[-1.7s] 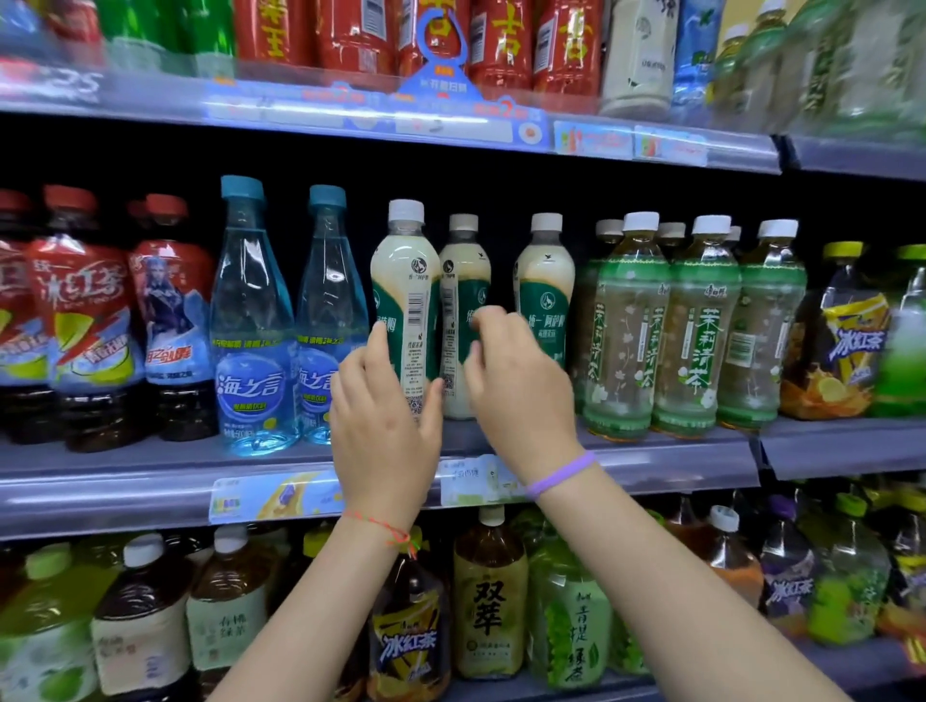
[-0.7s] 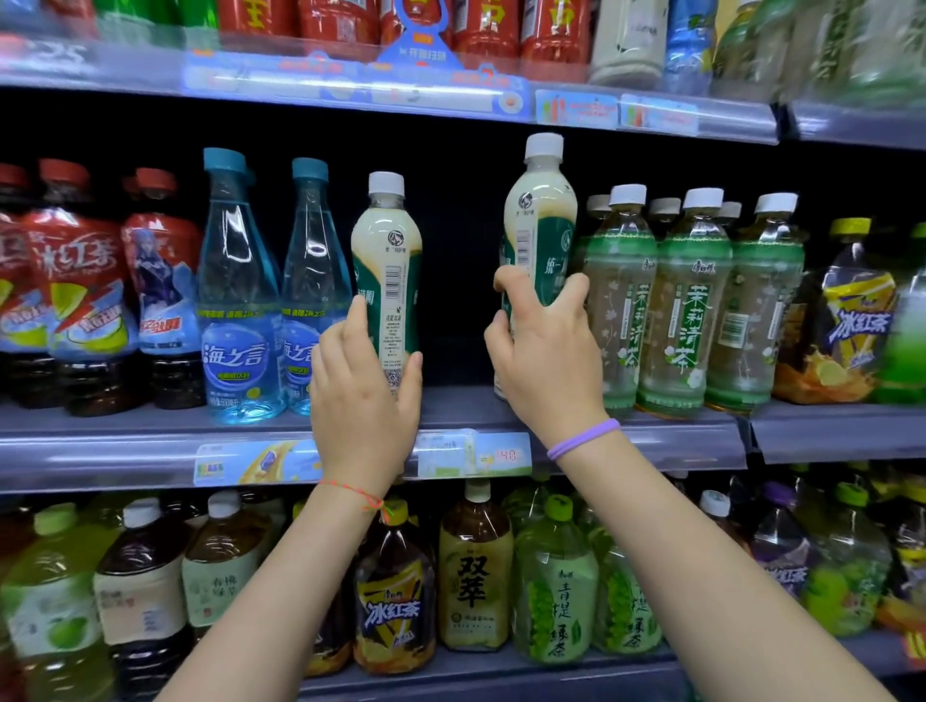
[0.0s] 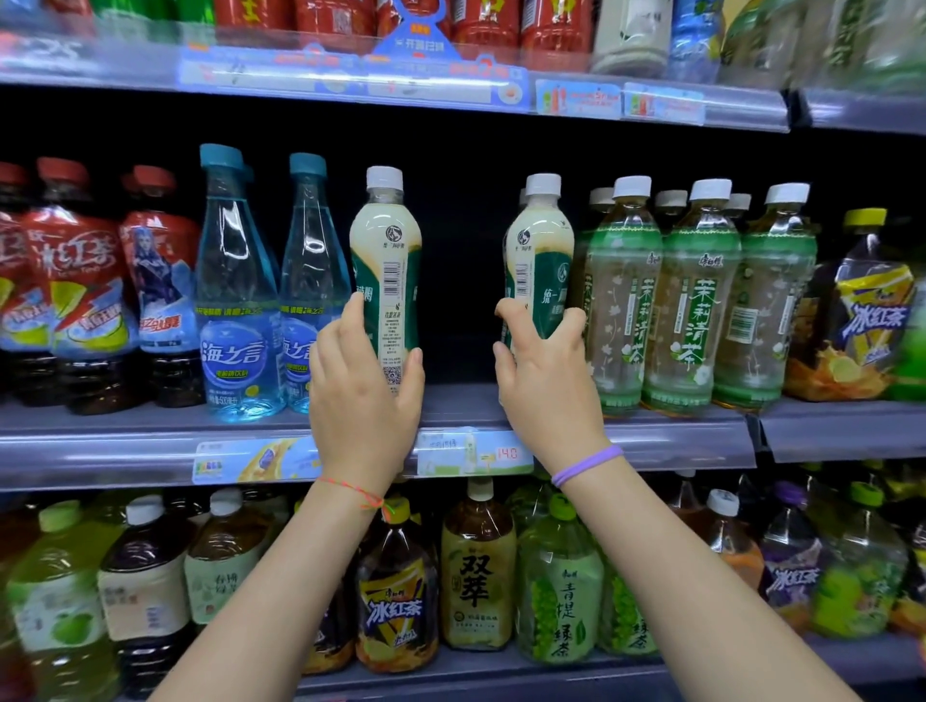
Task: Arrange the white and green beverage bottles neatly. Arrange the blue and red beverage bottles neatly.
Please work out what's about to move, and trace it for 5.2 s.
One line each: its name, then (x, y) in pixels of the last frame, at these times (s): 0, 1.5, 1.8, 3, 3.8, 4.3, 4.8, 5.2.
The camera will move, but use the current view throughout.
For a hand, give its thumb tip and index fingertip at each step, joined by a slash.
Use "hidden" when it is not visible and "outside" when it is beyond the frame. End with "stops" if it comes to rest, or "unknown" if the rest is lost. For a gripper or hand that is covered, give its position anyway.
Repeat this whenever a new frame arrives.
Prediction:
white and green milk tea bottle: (386, 282) (453, 278) stops
white and green milk tea bottle: hidden (396, 276) (397, 257) (470, 294) stops
clear blue drink bottle: (234, 291) (234, 291) (234, 291) (234, 291) (210, 287) (193, 286) (154, 281) (154, 281)
clear blue drink bottle: (313, 290) (313, 290) (313, 290) (313, 290) (358, 291) (373, 292) (281, 279) (205, 277)
left hand: (412, 349)/(353, 301) (405, 315)/(379, 220) (414, 306)/(349, 212) (407, 324)/(385, 274) (264, 360)/(181, 288) (254, 344)/(187, 268) (254, 353)/(230, 299) (251, 334)/(176, 263)
right hand: (506, 347)/(506, 306) (426, 411)/(458, 378) (428, 410)/(458, 370) (445, 433)/(441, 383) (328, 330)/(413, 281) (344, 332)/(430, 279) (252, 328)/(328, 270) (312, 275)/(331, 280)

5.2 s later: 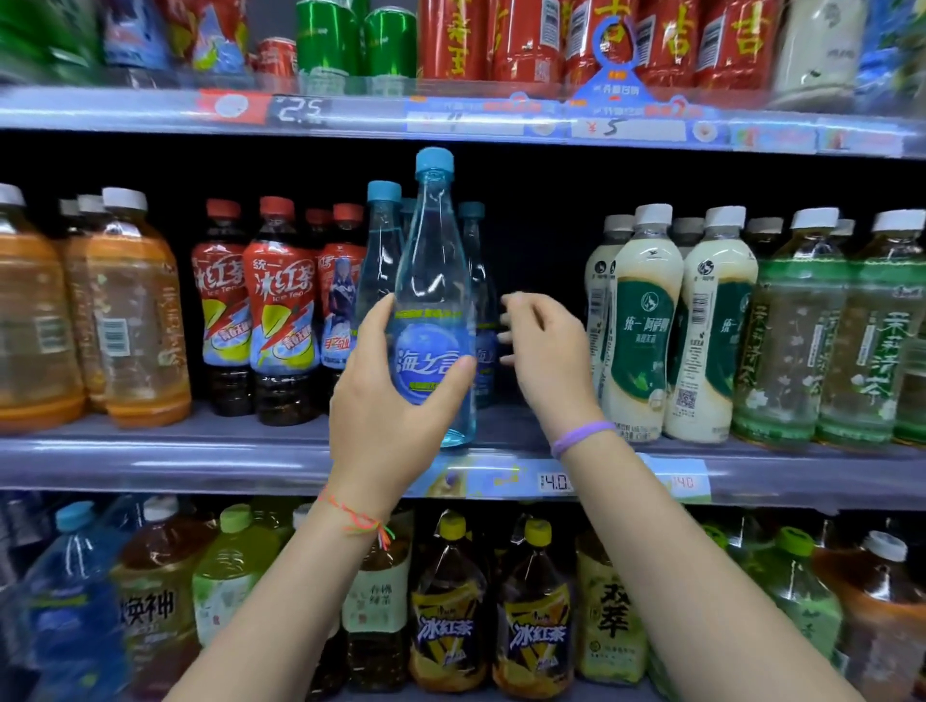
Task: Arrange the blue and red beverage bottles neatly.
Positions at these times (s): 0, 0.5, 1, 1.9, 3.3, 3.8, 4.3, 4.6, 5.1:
clear blue drink bottle: (378, 297) (378, 297) (378, 297) (378, 297) (463, 319) (464, 319) (471, 320) stops
clear blue drink bottle: (433, 307) (434, 308) (516, 283) (545, 321) (555, 323) stops
clear blue drink bottle: (480, 307) (512, 312) (535, 294) stops
clear blue drink bottle: (419, 301) (419, 301) (419, 301) (419, 301) (426, 301) (443, 297) stops
red iced tea bottle with character label: (342, 308) (342, 308) (342, 308) (342, 308) (342, 308) (342, 308) (342, 308) (349, 306) (373, 307)
left hand: (470, 360)/(393, 293) (471, 366)/(390, 301) (552, 356)/(495, 286) (581, 311)/(502, 302) (429, 284)/(401, 299) (422, 266)/(446, 309) (309, 328)/(264, 293) (298, 348)/(243, 303) (268, 359)/(248, 324)
right hand: (493, 303)/(497, 306) (486, 343)/(530, 343) (595, 333)/(581, 309) (562, 389)/(581, 320) (439, 378)/(502, 313) (445, 380)/(506, 321) (375, 414)/(379, 357) (324, 354)/(370, 328) (341, 355)/(390, 340)

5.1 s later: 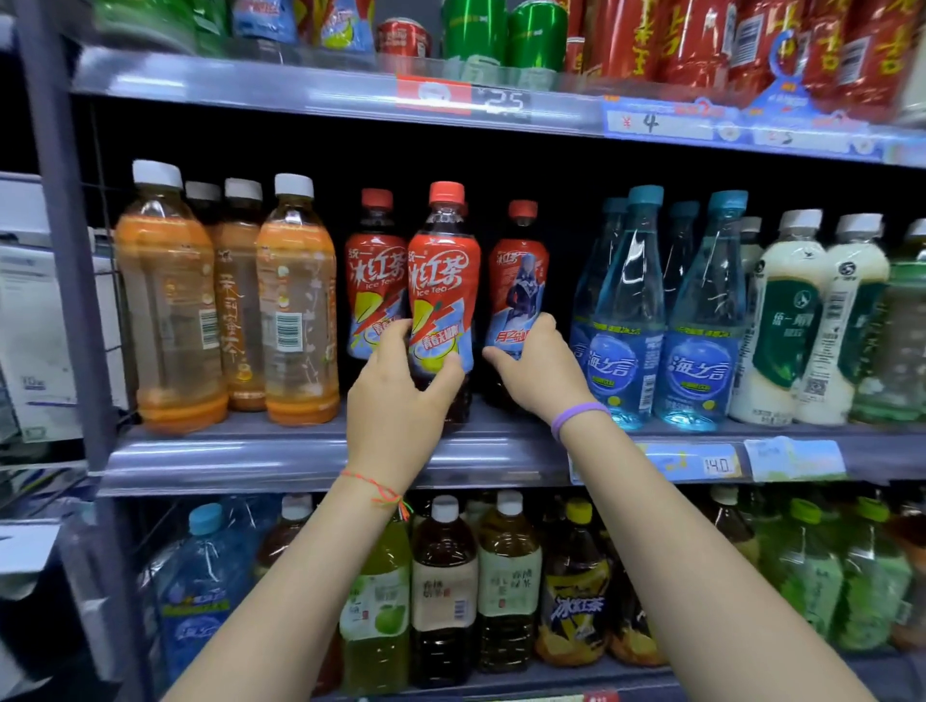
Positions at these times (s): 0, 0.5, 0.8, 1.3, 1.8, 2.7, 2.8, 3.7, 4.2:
red-label iced tea bottle: (443, 301) (517, 300) (530, 303) (537, 305) (545, 308) stops
red-label iced tea bottle: (376, 297) (376, 297) (376, 297) (376, 297) (378, 295) (397, 298) (416, 298) (469, 305) (469, 305)
orange tea bottle: (297, 301) (297, 301) (297, 301) (297, 301) (297, 301) (297, 301) (297, 301) (317, 300) (343, 294)
left hand: (448, 353)/(414, 318) (533, 385)/(488, 317) (491, 338)/(481, 313) (520, 326)/(536, 336) (403, 367)/(375, 293) (411, 371)/(419, 337) (423, 374)/(432, 338) (343, 364)/(296, 302) (246, 361)/(209, 288)
right hand: (483, 348)/(524, 333) (501, 336)/(532, 330) (517, 352)/(536, 337) (524, 356)/(546, 330) (439, 352)/(426, 311) (442, 354)/(437, 314) (442, 363)/(440, 319) (345, 365)/(363, 320) (354, 367)/(377, 350)

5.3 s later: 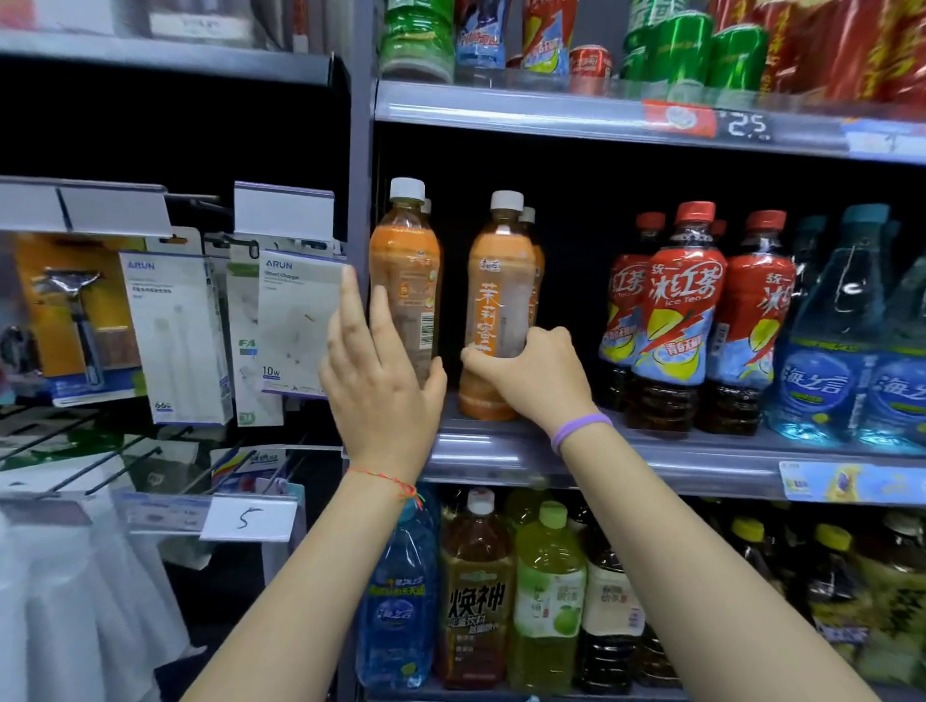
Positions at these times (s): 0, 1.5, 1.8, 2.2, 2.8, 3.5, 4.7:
orange tea bottle: (405, 297) (415, 311) (334, 350) (310, 392) (343, 384) (417, 285) (437, 305)
orange tea bottle: (499, 307) (557, 309) stops
left hand: (433, 357)/(370, 297) (410, 296)/(410, 302) (361, 334)/(346, 329) (346, 370)/(330, 366) (373, 359)/(364, 354) (419, 248)/(405, 254) (396, 353)/(405, 314)
right hand: (464, 347)/(504, 349) (395, 322)/(409, 307) (375, 334)/(367, 355) (383, 330)/(423, 317) (391, 339)/(435, 326) (414, 357)/(412, 328) (399, 348)/(456, 331)

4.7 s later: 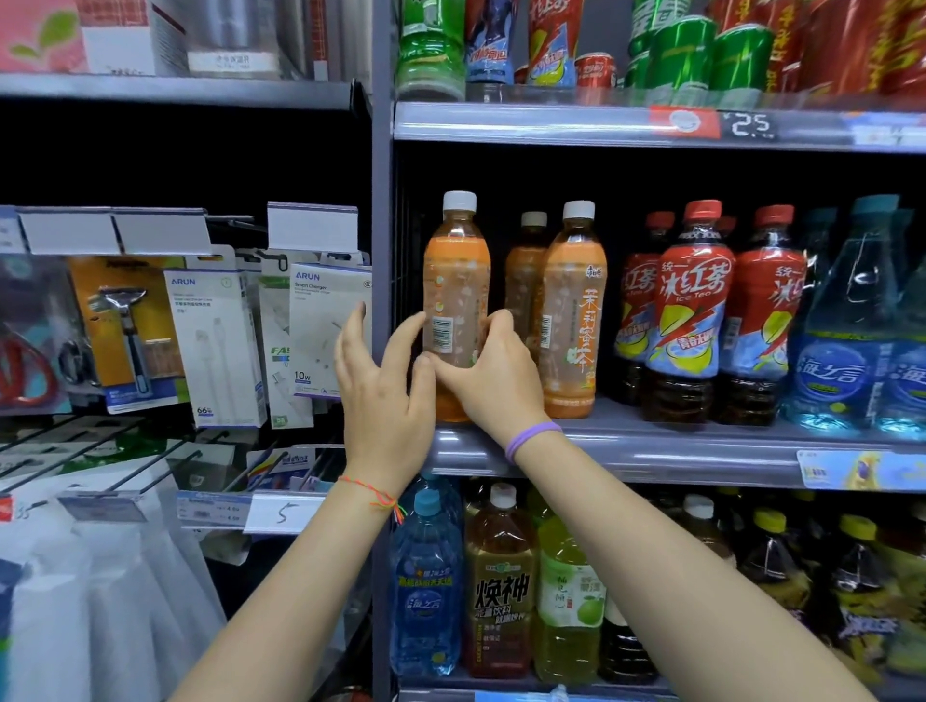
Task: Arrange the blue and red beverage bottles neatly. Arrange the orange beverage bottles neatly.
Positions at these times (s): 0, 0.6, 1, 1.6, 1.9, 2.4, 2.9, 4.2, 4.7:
orange tea bottle: (572, 310) (572, 310) (572, 310) (567, 307) (532, 309) (529, 311) stops
left hand: (419, 355)/(426, 318) (425, 355)/(410, 308) (429, 354)/(407, 311) (436, 356)/(402, 319) (472, 354)/(454, 305) (550, 346)/(524, 274) (443, 258)/(419, 274) (433, 271)/(437, 288) (680, 329)/(635, 289)
right hand: (422, 351)/(474, 333) (432, 365)/(470, 345) (434, 371)/(451, 344) (534, 359)/(576, 343) (501, 353)/(534, 336) (574, 290)/(545, 312) (558, 281)/(516, 308) (558, 289)/(516, 304) (785, 286)/(804, 262)

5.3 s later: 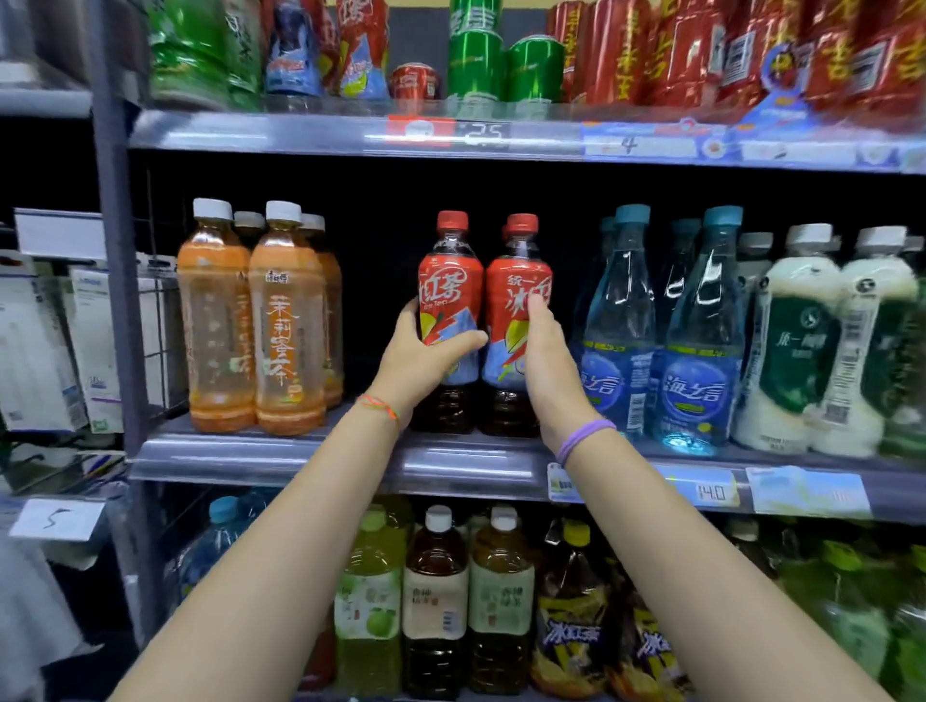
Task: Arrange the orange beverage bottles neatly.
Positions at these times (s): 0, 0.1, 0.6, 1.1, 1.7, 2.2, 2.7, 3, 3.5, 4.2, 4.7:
clear blue drink bottle: (619, 330) (619, 330) (619, 330) (619, 330) (619, 330) (619, 330) (622, 330) (618, 331) (588, 330) (572, 331) (626, 330)
clear blue drink bottle: (703, 336) (703, 336) (703, 336) (703, 336) (703, 336) (703, 336) (690, 333) (669, 336) (646, 334) (651, 333) (695, 323)
red-label iced tea bottle: (515, 324) (514, 324) (503, 325) (483, 320) (476, 322) (485, 322) stops
red-label iced tea bottle: (449, 321) (446, 322) (436, 322) (409, 318) (405, 316) (415, 318) stops
left hand: (484, 339)/(431, 304) (485, 337)/(438, 308) (464, 292)/(448, 305) (440, 291)/(438, 303) (443, 315)/(388, 290) (613, 340)/(574, 310) (646, 317)/(625, 327) (663, 297)/(616, 310) (629, 272)/(569, 299) (577, 273)/(552, 301) (748, 324)/(740, 284)
right hand: (528, 292)/(505, 315) (533, 290)/(507, 314) (523, 300)/(483, 319) (508, 295)/(463, 318) (488, 293)/(485, 307) (723, 315)/(759, 284) (696, 338)/(697, 327) (724, 290)/(675, 318) (669, 287)/(613, 313) (666, 303)/(621, 325) (834, 287)/(858, 244)

